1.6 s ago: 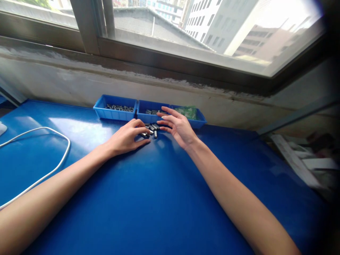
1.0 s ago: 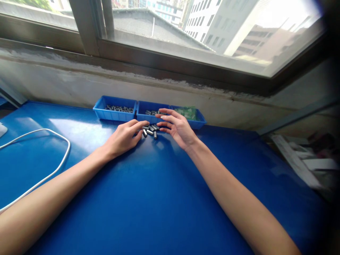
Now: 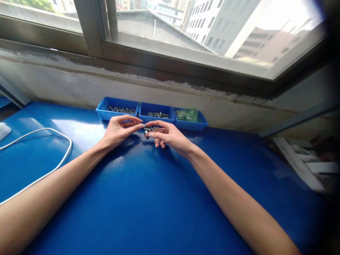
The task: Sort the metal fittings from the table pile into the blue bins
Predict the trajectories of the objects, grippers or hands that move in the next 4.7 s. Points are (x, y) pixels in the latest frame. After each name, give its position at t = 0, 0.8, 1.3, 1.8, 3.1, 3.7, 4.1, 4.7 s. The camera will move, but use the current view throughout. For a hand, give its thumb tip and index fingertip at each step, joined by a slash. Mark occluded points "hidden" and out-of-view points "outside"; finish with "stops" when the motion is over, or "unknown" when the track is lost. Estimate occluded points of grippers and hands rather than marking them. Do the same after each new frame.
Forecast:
metal sleeve fitting: (143, 126) (151, 122) hidden hidden hidden hidden hidden hidden
metal sleeve fitting: hidden hidden (147, 134) (146, 129) (157, 119) hidden hidden hidden
left hand: (146, 126)/(142, 122) (147, 127)/(147, 119) (149, 138)/(150, 139) (146, 129)/(145, 129) (151, 138)/(155, 132) (150, 139)/(155, 137) (151, 142)/(154, 137) (149, 137)/(155, 134)
right hand: (148, 135)/(145, 126) (156, 126)/(152, 120) (163, 121)/(161, 110) (162, 122)/(159, 114) (162, 124)/(157, 116) (162, 123)/(161, 109) (159, 123)/(156, 115) (159, 124)/(156, 118)

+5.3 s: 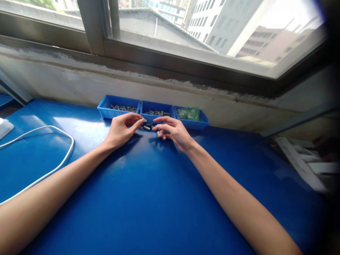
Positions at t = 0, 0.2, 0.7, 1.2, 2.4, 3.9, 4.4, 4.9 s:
metal sleeve fitting: (144, 121) (148, 123) (147, 126) (161, 113) hidden hidden hidden hidden
metal sleeve fitting: hidden hidden hidden hidden (148, 124) (164, 117) (163, 117) hidden
left hand: (147, 122)/(144, 120) (149, 125)/(145, 121) (150, 127)/(146, 125) (149, 131)/(152, 127) (147, 123)/(143, 119) (149, 134)/(153, 131) (149, 133)/(151, 132) (148, 123)/(145, 116)
right hand: (157, 126)/(154, 121) (154, 129)/(151, 121) (154, 130)/(149, 123) (165, 120)/(162, 111) (155, 129)/(152, 121) (167, 120)/(163, 111) (166, 121)/(163, 113) (157, 128)/(153, 122)

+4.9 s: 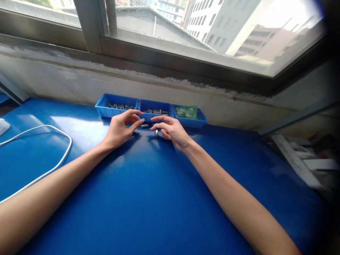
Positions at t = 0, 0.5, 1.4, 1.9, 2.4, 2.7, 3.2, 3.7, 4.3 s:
metal sleeve fitting: (157, 132) (157, 132) (157, 132) (157, 132) (157, 132) hidden hidden hidden (148, 133)
left hand: (146, 121)/(143, 114) (148, 129)/(145, 116) (147, 131)/(149, 130) (143, 122)/(147, 119) (145, 123)/(143, 113) (148, 126)/(145, 117) (150, 130)/(147, 119) (154, 144)/(162, 133) (150, 135)/(153, 133)
right hand: (155, 126)/(151, 120) (150, 131)/(144, 123) (164, 118)/(160, 109) (161, 121)/(156, 113) (157, 123)/(154, 117) (151, 128)/(145, 122) (152, 127)/(147, 123) (167, 117)/(164, 108) (165, 118)/(162, 109)

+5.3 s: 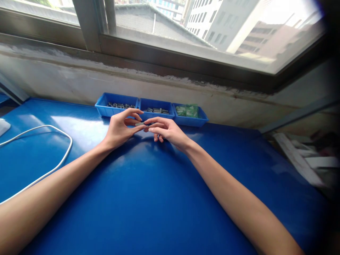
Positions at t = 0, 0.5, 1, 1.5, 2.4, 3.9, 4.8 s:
metal sleeve fitting: (145, 125) (147, 134) (160, 111) hidden hidden hidden hidden
left hand: (148, 127)/(143, 114) (152, 137)/(149, 112) (154, 140)/(161, 127) (153, 140)/(157, 132) (144, 129)/(149, 126) (143, 122)/(146, 120) (148, 129)/(150, 126)
right hand: (149, 130)/(144, 123) (145, 134)/(139, 133) (163, 117)/(159, 108) (159, 120)/(155, 117) (158, 128)/(156, 124) (158, 119)/(157, 117) (168, 120)/(165, 109)

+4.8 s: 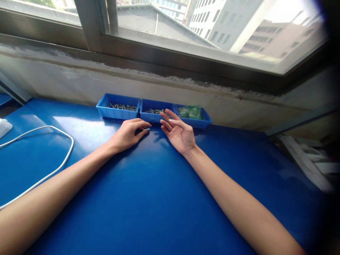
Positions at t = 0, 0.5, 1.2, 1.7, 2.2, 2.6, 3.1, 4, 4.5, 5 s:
metal sleeve fitting: (147, 130) (143, 123) (148, 126) (149, 125) hidden hidden hidden hidden hidden hidden
left hand: (149, 131)/(152, 128) (145, 120)/(143, 111) (148, 128)/(145, 110) (150, 127)/(148, 113) (150, 123)/(148, 126) (137, 126)/(131, 129) (140, 131)/(135, 134) (143, 131)/(136, 135) stops
right hand: (170, 121)/(167, 110) (159, 125)/(157, 119) (155, 132)/(150, 123) (158, 130)/(153, 122) (168, 123)/(164, 110) (166, 122)/(175, 135) (160, 130)/(168, 139) (157, 131)/(165, 140) (157, 131)/(164, 140) (164, 126)/(164, 114)

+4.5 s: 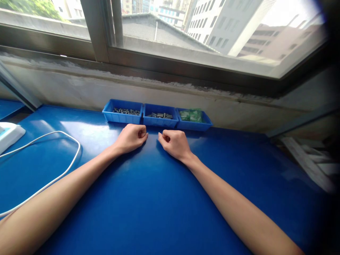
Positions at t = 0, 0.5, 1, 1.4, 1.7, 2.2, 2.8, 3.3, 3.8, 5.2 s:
left hand: (147, 135)/(139, 138) (147, 133)/(140, 136) (147, 128)/(150, 114) (151, 129)/(150, 130) (151, 131)/(149, 129) (149, 134)/(147, 133) (166, 139)/(175, 135) (164, 136)/(170, 133) (164, 135)/(169, 131) (166, 144)/(167, 132)
right hand: (160, 134)/(167, 143) (166, 129)/(166, 118) (169, 127)/(166, 121) (169, 131)/(167, 129) (167, 133)/(166, 129) (175, 126)/(174, 108) (174, 124)/(173, 111) (174, 125)/(170, 116) (174, 126)/(170, 118) (174, 127)/(170, 120)

